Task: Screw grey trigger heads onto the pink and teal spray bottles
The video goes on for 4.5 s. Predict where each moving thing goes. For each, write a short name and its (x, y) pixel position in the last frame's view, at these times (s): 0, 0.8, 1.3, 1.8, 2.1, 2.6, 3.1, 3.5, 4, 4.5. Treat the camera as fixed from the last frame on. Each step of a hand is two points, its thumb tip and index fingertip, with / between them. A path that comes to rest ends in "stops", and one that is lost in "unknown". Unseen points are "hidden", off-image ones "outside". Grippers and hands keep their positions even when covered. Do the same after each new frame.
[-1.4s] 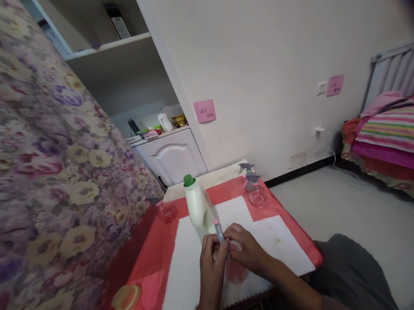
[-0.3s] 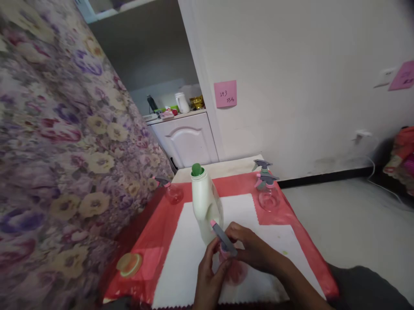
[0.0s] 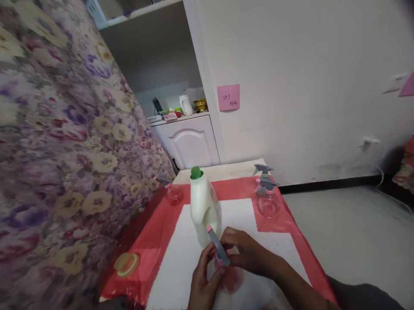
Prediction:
left hand: (223, 267)/(216, 244) (218, 249)/(222, 243) (223, 250)/(227, 250) (224, 251)/(228, 248) (225, 250)/(225, 251) stops
right hand: (221, 266)/(217, 262) (221, 264)/(226, 252) (236, 258)/(229, 240) (224, 267)/(221, 256) (223, 267)/(225, 249) (222, 266)/(223, 250) (224, 266)/(222, 254) (224, 263)/(222, 252) (224, 264)/(225, 250) (223, 267)/(224, 250)

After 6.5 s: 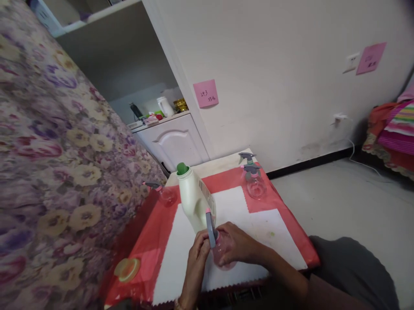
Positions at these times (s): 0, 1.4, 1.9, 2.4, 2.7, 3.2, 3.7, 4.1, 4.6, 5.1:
pink spray bottle with grey trigger head: (223, 248) (219, 255) (212, 260) (162, 236) (156, 216) (158, 212) stops
left hand: (210, 239)/(215, 232) (227, 270)/(215, 238) (221, 277)/(209, 245) (173, 237)/(159, 231) (167, 215)/(151, 217) (168, 211)/(154, 213) unknown
right hand: (222, 268)/(215, 233) (235, 261)/(220, 235) (232, 262)/(219, 243) (232, 257)/(223, 245) (233, 259)/(223, 248) (233, 260)/(222, 250) (233, 259)/(222, 249) (233, 258)/(222, 248) (235, 258)/(222, 249) (235, 248)/(225, 237)

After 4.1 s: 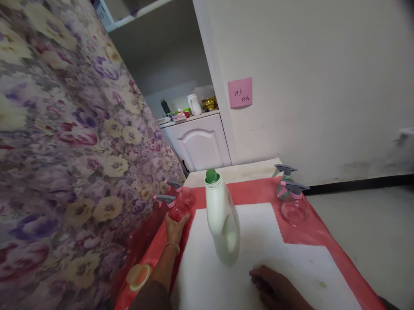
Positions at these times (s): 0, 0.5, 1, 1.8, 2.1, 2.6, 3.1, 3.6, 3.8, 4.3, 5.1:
round pink spray bottle body: (294, 210) (294, 210) (294, 210) (295, 207) (295, 209) (318, 212) (275, 278) (272, 281) (272, 281) (272, 288) (266, 292)
grey and pink trigger head: (294, 189) (294, 189) (294, 189) (293, 186) (294, 186) (329, 184) (271, 246) (261, 251) (262, 251) (261, 256) (253, 261)
right hand: (266, 299)/(249, 280) (268, 300)/(249, 281) (270, 288)/(256, 267) (292, 214)/(298, 194) (292, 214)/(299, 196) (311, 217)/(323, 198) (277, 300)/(277, 253) (280, 309)/(273, 254) outside/(273, 254) (277, 300)/(273, 264) (274, 309)/(271, 275)

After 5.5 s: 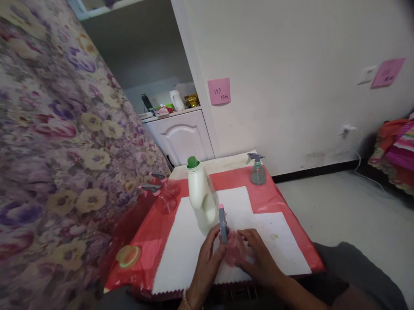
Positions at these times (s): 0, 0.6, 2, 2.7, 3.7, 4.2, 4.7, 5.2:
left hand: (226, 243)/(226, 225) (227, 225)/(233, 225) (226, 226)/(232, 227) (226, 225)/(232, 226) stops
right hand: (241, 261)/(237, 235) (241, 260)/(238, 233) (242, 259)/(237, 235) (241, 259)/(236, 235) (241, 260)/(237, 234) (239, 255)/(236, 232) (224, 235)/(222, 230) (228, 237)/(227, 231)

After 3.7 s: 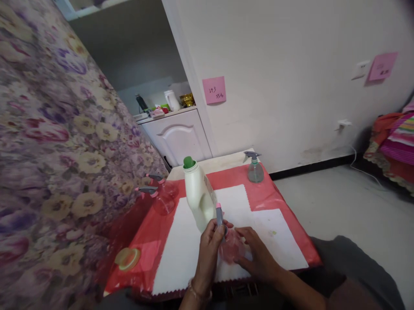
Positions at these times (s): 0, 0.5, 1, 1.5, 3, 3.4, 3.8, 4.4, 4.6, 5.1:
right hand: (239, 258)/(235, 233) (237, 253)/(234, 231) (222, 234)/(219, 230) (225, 236)/(224, 230) (221, 239)/(223, 226) stops

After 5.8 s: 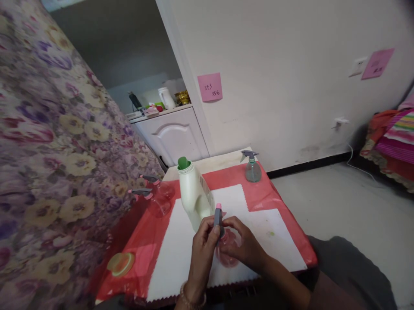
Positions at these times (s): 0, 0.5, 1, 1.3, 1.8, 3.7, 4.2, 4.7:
round pink spray bottle body: (228, 251) (228, 250) (227, 249) (228, 250) (227, 250) (232, 239) (217, 199) (202, 161)
grey and pink trigger head: (218, 220) (216, 226) (196, 225) (198, 227) (190, 230) (183, 242) (185, 240) (188, 239)
left hand: (219, 226)/(223, 219) (225, 243)/(223, 224) (210, 235)/(204, 222) (211, 237)/(205, 225) (206, 239)/(200, 225) (171, 254)/(179, 240) (174, 251)/(182, 239) (176, 249)/(184, 236)
right hand: (222, 249)/(221, 228) (223, 252)/(220, 229) (225, 253)/(222, 231) (223, 254)/(221, 231) (224, 253)/(222, 232) (227, 256)/(234, 222) unknown

